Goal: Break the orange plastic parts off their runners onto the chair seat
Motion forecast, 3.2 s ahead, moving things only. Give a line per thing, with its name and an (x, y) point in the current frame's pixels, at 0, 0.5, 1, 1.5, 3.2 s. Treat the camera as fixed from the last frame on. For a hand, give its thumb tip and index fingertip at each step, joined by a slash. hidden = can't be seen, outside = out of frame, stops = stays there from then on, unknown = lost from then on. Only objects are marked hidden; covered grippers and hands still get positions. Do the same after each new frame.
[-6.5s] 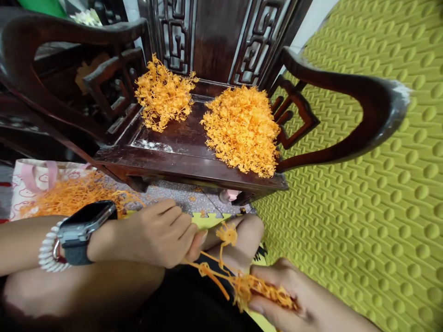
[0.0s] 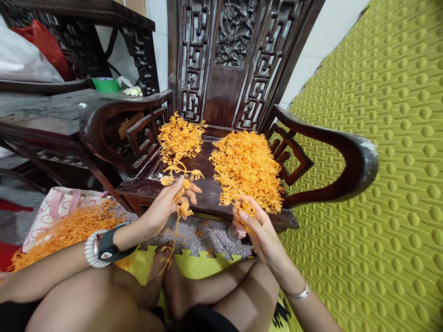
orange plastic branched runner: (181, 196) (174, 190) (190, 227) (188, 252) (210, 272)
small orange plastic sprig: (239, 204) (194, 181) (199, 186) stops
left hand: (186, 178)/(199, 193) (169, 171)/(191, 172) unknown
right hand: (240, 211)/(237, 200) (193, 191)/(195, 174) (185, 225)/(199, 188) (204, 230)/(216, 238) (216, 285)/(227, 277)

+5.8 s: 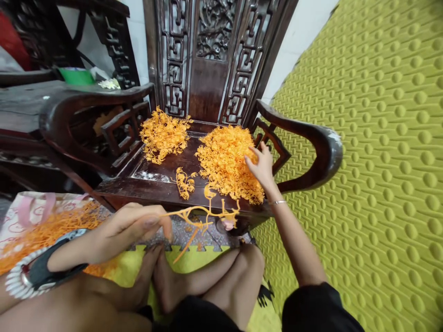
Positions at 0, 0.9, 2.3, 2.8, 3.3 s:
orange plastic branched runner: (197, 215) (181, 239) (194, 230) (193, 246) (162, 207)
left hand: (158, 218)/(164, 240) (188, 239)/(182, 235) (178, 234)/(178, 253) (182, 251)/(174, 271) (156, 205)/(151, 227)
right hand: (246, 154)/(247, 149) (181, 256)/(182, 240) (251, 224)/(237, 225) (251, 237)/(233, 247) (285, 188)/(281, 209)

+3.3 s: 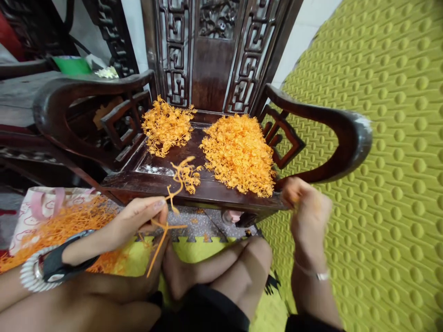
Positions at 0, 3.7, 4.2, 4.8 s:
handful of orange plastic parts: hidden (206, 236) (210, 220) (239, 188)
left hand: (162, 203)/(157, 225) (160, 217)/(155, 223) (207, 196)/(204, 189) (207, 203)/(207, 187)
right hand: (304, 184)/(298, 206) (202, 232)/(198, 216) (206, 219)/(207, 195) (235, 189)/(230, 184)

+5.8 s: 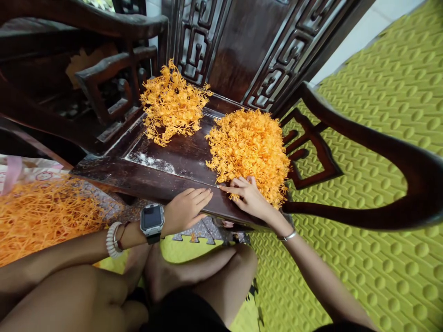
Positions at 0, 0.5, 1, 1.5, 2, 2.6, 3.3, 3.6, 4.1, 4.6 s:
large pile of orange plastic parts: (249, 153) (249, 153) (249, 153) (249, 153) (249, 153) (256, 150) (261, 153) (271, 160) (258, 158) (258, 153)
orange plastic sprig with flower parts: hidden hidden hidden hidden hidden hidden (245, 182) (228, 191) (202, 184) (147, 165)
left hand: (206, 214)/(213, 196) (207, 211)/(210, 196) (207, 211)/(211, 195) (205, 210)/(212, 196) (204, 209)/(212, 196) (204, 210)/(211, 197) (252, 205)/(248, 165) (239, 197)/(240, 185) (209, 190)/(210, 188) (157, 172)/(150, 165)
right hand: (233, 195)/(218, 187) (206, 183)/(192, 179) (193, 173)/(180, 169) (183, 160)/(189, 164) (191, 158)/(200, 163) (251, 161)/(247, 166) (267, 150)/(248, 149) (302, 177)/(264, 168) (220, 193)/(219, 177) (232, 166)/(234, 152)

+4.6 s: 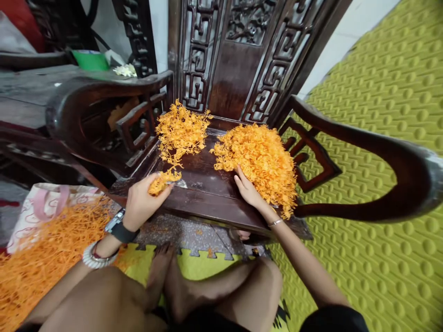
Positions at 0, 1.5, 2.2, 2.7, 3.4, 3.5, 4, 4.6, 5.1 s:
orange plastic sprig with flower parts: (163, 182) (155, 187) (154, 190) (160, 188) (172, 183) (170, 176) (220, 153) hidden (50, 143)
left hand: (171, 187)/(166, 182) (161, 189)/(159, 187) (159, 191)/(157, 191) unknown
right hand: (235, 177)/(236, 164) (191, 167)/(188, 160) (203, 151)/(208, 143) (197, 160)/(195, 152) (185, 188)/(180, 177) (184, 187)/(177, 188) (288, 150)/(297, 141) (174, 164)/(166, 165) (221, 170)/(200, 155)

